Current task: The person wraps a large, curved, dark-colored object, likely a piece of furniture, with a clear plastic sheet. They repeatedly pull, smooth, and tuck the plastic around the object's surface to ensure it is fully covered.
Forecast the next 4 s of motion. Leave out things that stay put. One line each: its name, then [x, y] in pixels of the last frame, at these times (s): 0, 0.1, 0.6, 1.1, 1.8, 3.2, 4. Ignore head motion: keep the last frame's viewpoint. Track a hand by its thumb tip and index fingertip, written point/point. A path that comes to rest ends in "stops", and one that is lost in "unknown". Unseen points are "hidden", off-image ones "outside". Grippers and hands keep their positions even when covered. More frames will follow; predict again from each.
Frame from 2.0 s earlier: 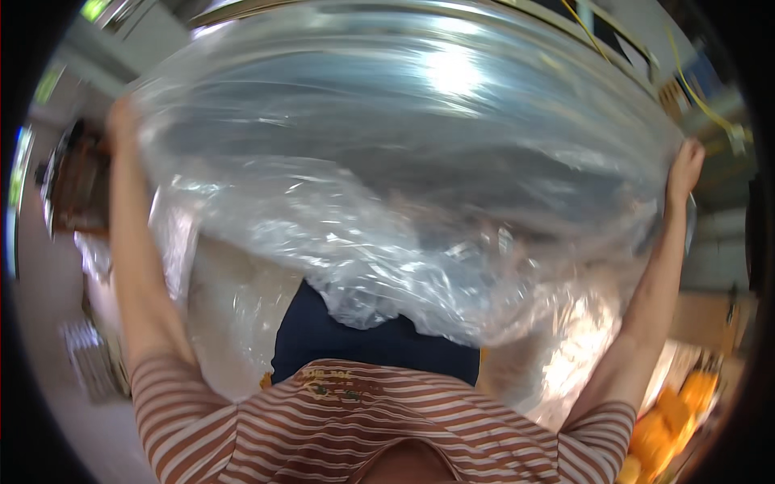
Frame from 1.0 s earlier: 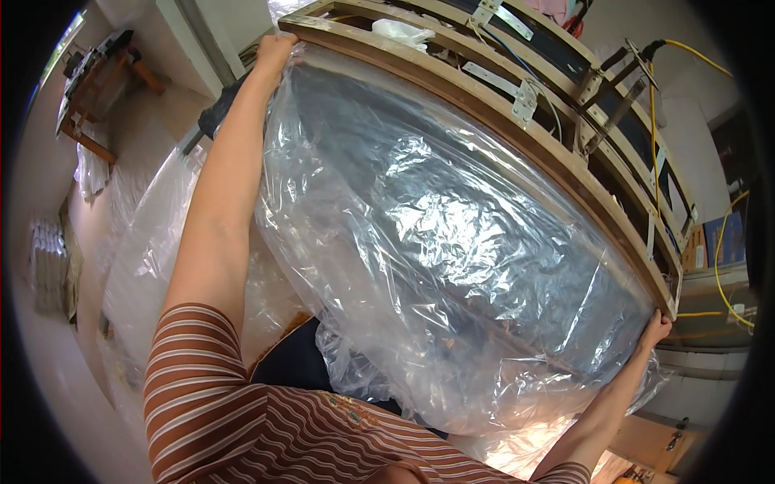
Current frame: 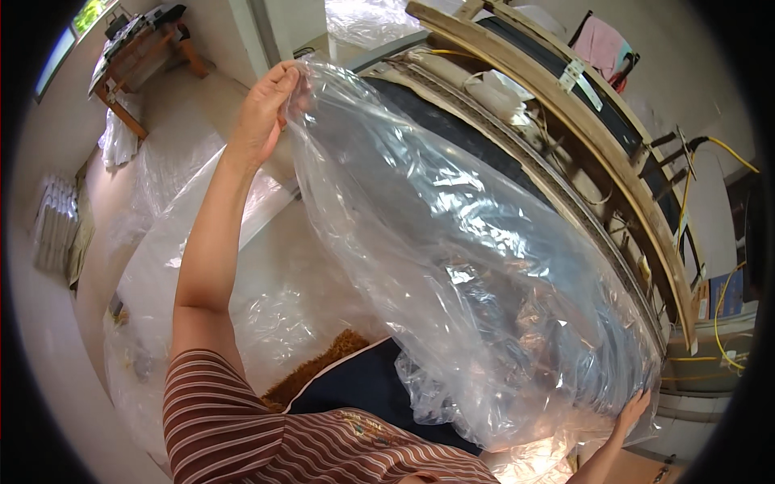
clear plastic sheet: [472, 266] [467, 269] [473, 302] [542, 352] [538, 364] [511, 316] [517, 315]
left hand: [296, 72]/[307, 70] [300, 87]/[307, 84] [282, 71]/[286, 66] [480, 118]/[483, 102] [368, 178]/[366, 175] [444, 95]/[439, 92] [441, 84]/[430, 83]
right hand: [642, 391]/[650, 388] [641, 393]/[649, 390] [636, 410]/[646, 404] [614, 393]/[631, 381] [603, 383]/[622, 363] [651, 316]/[650, 318] [663, 323]/[656, 329]

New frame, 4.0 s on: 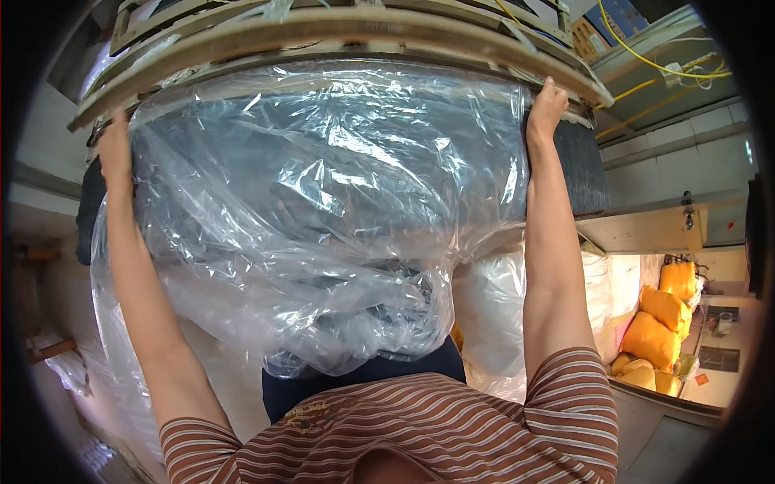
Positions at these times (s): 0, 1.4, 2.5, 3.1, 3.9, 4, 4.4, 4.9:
clear plastic sheet: [333, 212] [209, 266] hidden hidden hidden hidden hidden hidden
clear plastic sheet: hidden hidden hidden [497, 278] [498, 279] [512, 282] [576, 309] [597, 263]
right hand: [547, 77]/[546, 88] [266, 276]/[251, 247] [510, 138]/[517, 114] [547, 259]/[543, 259] [551, 289]/[550, 285] [570, 292]/[568, 292] [617, 297]/[609, 289] [667, 144]/[659, 124]

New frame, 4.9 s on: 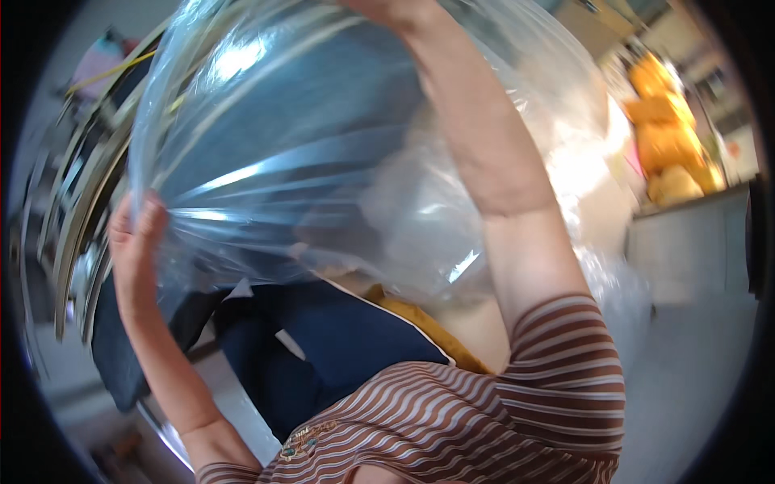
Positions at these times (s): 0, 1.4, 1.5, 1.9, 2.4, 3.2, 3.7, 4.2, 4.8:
clear plastic sheet: [363, 157] [264, 277] [267, 280] [241, 257] [263, 214] [172, 302] stops
clear plastic sheet: hidden [173, 472] [173, 472] [173, 472] outside outside outside outside [226, 318]
left hand: [141, 212]/[147, 208] [109, 346]/[101, 348] [110, 351]/[102, 353] [103, 377]/[99, 377] [201, 443]/[205, 442] [214, 466]/[214, 462] [215, 481]/[212, 474] outside unknown
right hand: outside [361, 70]/[362, 56] [365, 57]/[366, 44] [340, 32]/[339, 17] [314, 59]/[314, 43] [142, 432]/[148, 424] [200, 480]/[205, 470] outside [565, 48]/[533, 39]

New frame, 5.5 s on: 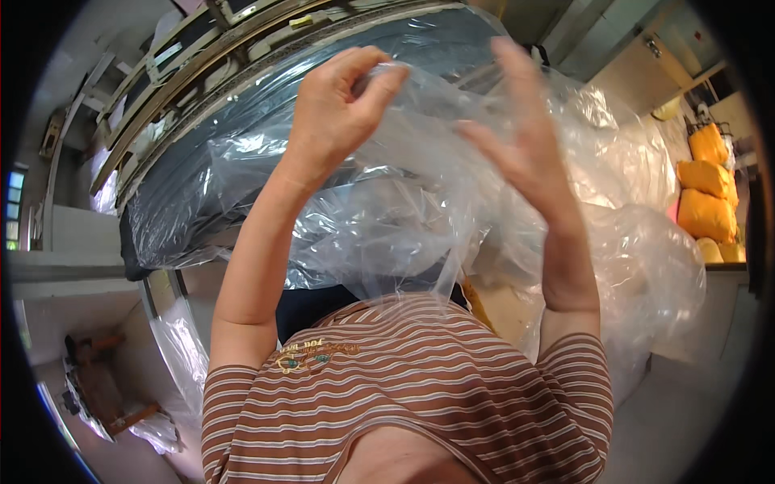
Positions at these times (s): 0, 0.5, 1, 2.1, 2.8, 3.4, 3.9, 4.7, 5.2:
clear plastic sheet: [460, 194] [344, 206] [270, 249] [224, 216] [250, 222] [242, 230] [274, 155] [310, 147] [252, 119]
left hand: [395, 80]/[386, 82] [165, 272]/[164, 271] [151, 274]/[154, 276] [131, 204]/[132, 208] [124, 203]/[123, 204] [116, 218]/[116, 213] [114, 233]/[113, 237] [107, 339]/[108, 336] [99, 264]/[102, 262]
right hand: [497, 112]/[505, 71] [638, 70]/[626, 52] [389, 66]/[402, 72] [413, 75]/[407, 74] [527, 98]/[519, 98] [520, 72]/[518, 80] [483, 52]/[490, 58] [388, 37]/[396, 35] outside

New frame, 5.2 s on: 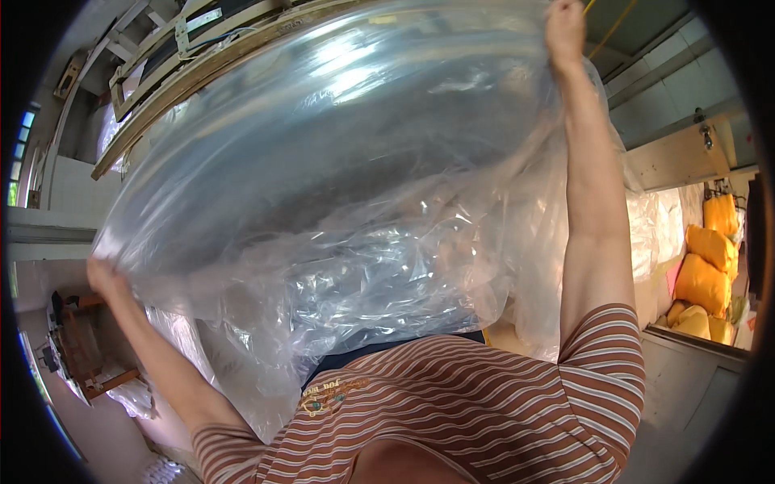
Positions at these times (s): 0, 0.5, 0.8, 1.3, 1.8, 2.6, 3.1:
clear plastic sheet: [375, 254] [378, 191] [383, 185] [387, 181] [393, 211] [444, 280] [449, 296]
clear plastic sheet: [345, 188] [366, 170] [370, 167] [383, 162] [402, 196] [461, 278] [465, 312]
left hand: [107, 241]/[110, 237] [134, 175]/[135, 176] [135, 176]/[138, 179] [157, 165]/[154, 172] [186, 116]/[181, 102] [66, 344]/[63, 336] [135, 213]/[134, 212]
right hand: [562, 12]/[559, 14] [535, 38]/[540, 40] [539, 39]/[552, 44] [555, 43]/[562, 53] [555, 93]/[564, 112] [560, 187]/[560, 170] [633, 325]/[632, 325]

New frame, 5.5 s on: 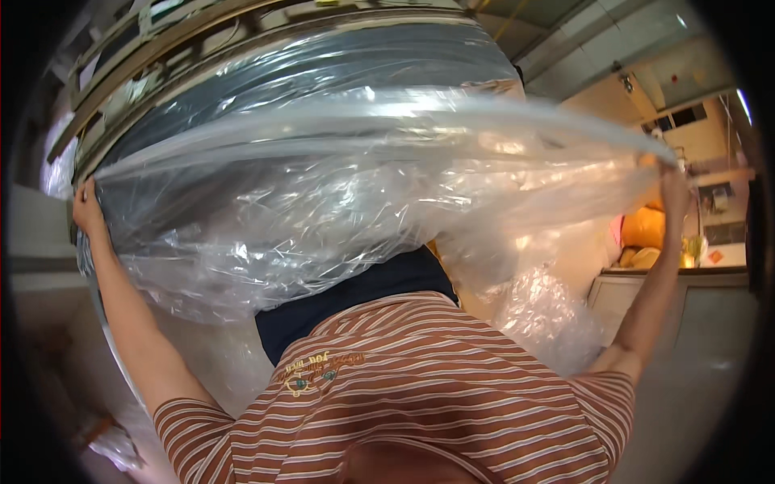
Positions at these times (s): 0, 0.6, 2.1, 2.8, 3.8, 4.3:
clear plastic sheet: [339, 200] [359, 168] [336, 152] [347, 166] [365, 154] [356, 139]
clear plastic sheet: [363, 181] [355, 184] [328, 164] [338, 179] [362, 169] [347, 152]
left hand: [94, 174]/[91, 178] [78, 227]/[73, 234] [75, 234]/[73, 237] [76, 227]/[74, 230] [72, 236]/[70, 243] [72, 241]/[69, 245]
right hand: [669, 161]/[668, 163] [506, 108]/[505, 106] [456, 41]/[455, 44] [487, 85]/[493, 74] [486, 86]/[491, 66] [456, 20]/[460, 16]

